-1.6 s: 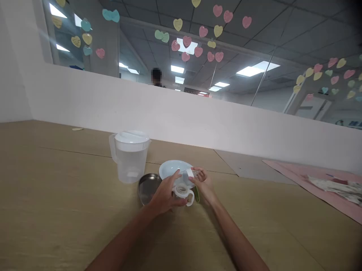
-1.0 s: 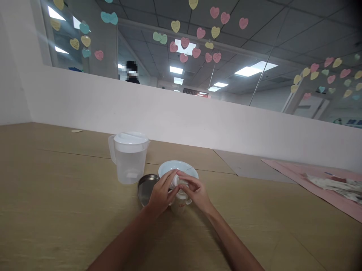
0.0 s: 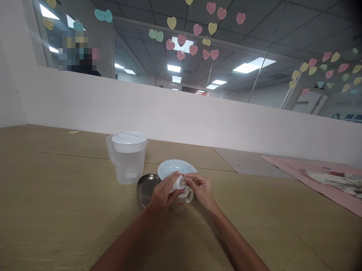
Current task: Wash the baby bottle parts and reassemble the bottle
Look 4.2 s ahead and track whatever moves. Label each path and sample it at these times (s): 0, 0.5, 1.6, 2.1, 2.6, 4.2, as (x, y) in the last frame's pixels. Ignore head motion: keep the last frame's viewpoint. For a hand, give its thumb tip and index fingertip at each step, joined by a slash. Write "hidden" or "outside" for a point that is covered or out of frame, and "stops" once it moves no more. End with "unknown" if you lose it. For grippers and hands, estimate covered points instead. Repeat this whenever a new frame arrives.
translucent water pitcher with white lid: (129, 158) (129, 158) (129, 158) (129, 158) hidden (147, 157)
white bottle collar ring: (179, 183) (167, 174) (166, 180) stops
left hand: (181, 191)/(181, 176) (170, 177)/(167, 168) (170, 178)/(165, 179) (152, 167)/(136, 156) unknown
right hand: (185, 180)/(184, 178) (194, 171)/(194, 170) (194, 176)/(192, 184) (193, 184)/(191, 195) (187, 187)/(188, 196) (188, 188)/(190, 198)

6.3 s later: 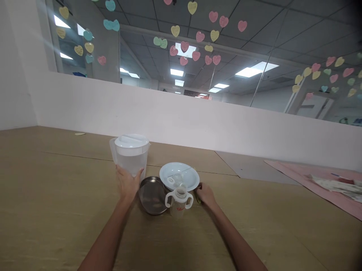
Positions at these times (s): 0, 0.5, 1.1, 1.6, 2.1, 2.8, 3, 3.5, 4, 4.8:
yellow sponge brush with green handle: (199, 196) (202, 166) (195, 168) (187, 170) (181, 174) (182, 176) (182, 176) (183, 176) (183, 175) (183, 180)
thin bottle straw with white end: (184, 171) (184, 171) (176, 173) (169, 176) (164, 172) (164, 171) (164, 171) (164, 170) (162, 169) (155, 167)
right hand: (197, 188)/(196, 189) (204, 177)/(201, 175) (198, 178)/(194, 179) (195, 180)/(191, 182) (190, 184)/(188, 189) (190, 184)/(189, 187) (190, 185)/(189, 189) (189, 185)/(189, 187) (191, 185)/(188, 178) (193, 185)/(194, 183)

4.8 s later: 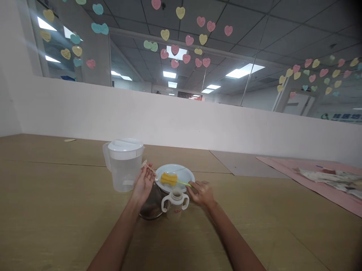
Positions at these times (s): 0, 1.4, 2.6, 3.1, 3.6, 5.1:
yellow sponge brush with green handle: (178, 182) (194, 175) (182, 177) (177, 178) hidden (182, 177)
clear plastic bottle cap: hidden (177, 179) (164, 176) (163, 176) (167, 172) (170, 174)
left hand: (148, 166)/(148, 165) (152, 178)/(152, 178) (165, 185)/(168, 186) (165, 186)/(168, 187) (165, 181)/(164, 174) (162, 182)/(163, 182)
right hand: (188, 186)/(189, 185) (206, 176)/(202, 177) (193, 177)/(190, 180) (188, 179)/(186, 184) unknown

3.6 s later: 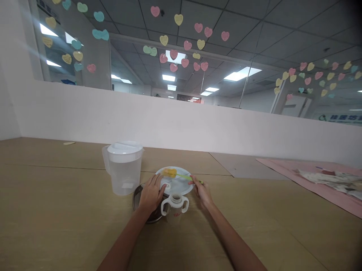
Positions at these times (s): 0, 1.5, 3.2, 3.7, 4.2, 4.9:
left hand: (164, 184)/(164, 177) (162, 185)/(162, 185) (164, 181)/(165, 173) (164, 183)/(165, 174) (167, 186)/(168, 175) (151, 184)/(152, 180)

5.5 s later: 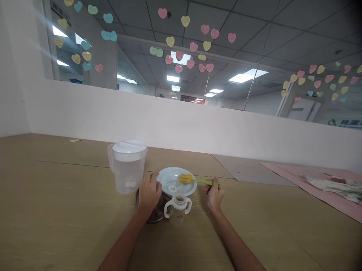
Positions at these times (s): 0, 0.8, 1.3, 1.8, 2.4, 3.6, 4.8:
yellow sponge brush with green handle: (196, 181) (196, 182) (191, 180) (192, 181) (194, 180) (188, 178) hidden
clear silicone bottle nipple: hidden hidden hidden (171, 179) (171, 178) (167, 179) (159, 185)
left hand: (157, 183)/(158, 176) (172, 191)/(173, 192) (172, 190)/(175, 188) (175, 178)/(172, 185) (171, 180)/(170, 176) (162, 182)/(165, 185) (155, 188)/(160, 189)
right hand: (217, 178)/(207, 181) (211, 178)/(203, 182) (209, 177)/(200, 182) (210, 177)/(202, 182) (216, 177)/(207, 181) (207, 175)/(204, 181) unknown

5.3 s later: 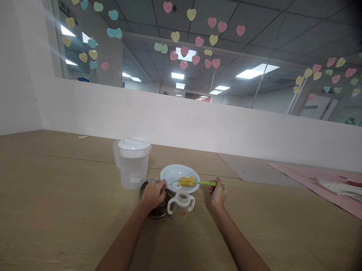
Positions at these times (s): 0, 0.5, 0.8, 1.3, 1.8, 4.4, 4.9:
yellow sponge brush with green handle: (196, 183) (188, 185) (188, 185) (191, 179) (187, 183) (194, 180) (195, 181)
white bottle collar ring: (177, 185) (169, 184) (168, 185) (175, 182) (168, 185) (160, 184) (165, 198)
left hand: (162, 190)/(166, 190) (167, 185)/(171, 181) (171, 185)/(171, 186) (171, 186)/(171, 187) (171, 186)/(171, 183) (164, 181)/(160, 187) (169, 202)/(168, 195)
right hand: (218, 177)/(211, 182) (208, 176)/(201, 182) (210, 175)/(202, 182) (203, 177)/(199, 181) (203, 176)/(197, 181) (215, 174)/(211, 181) (216, 176)/(213, 182)

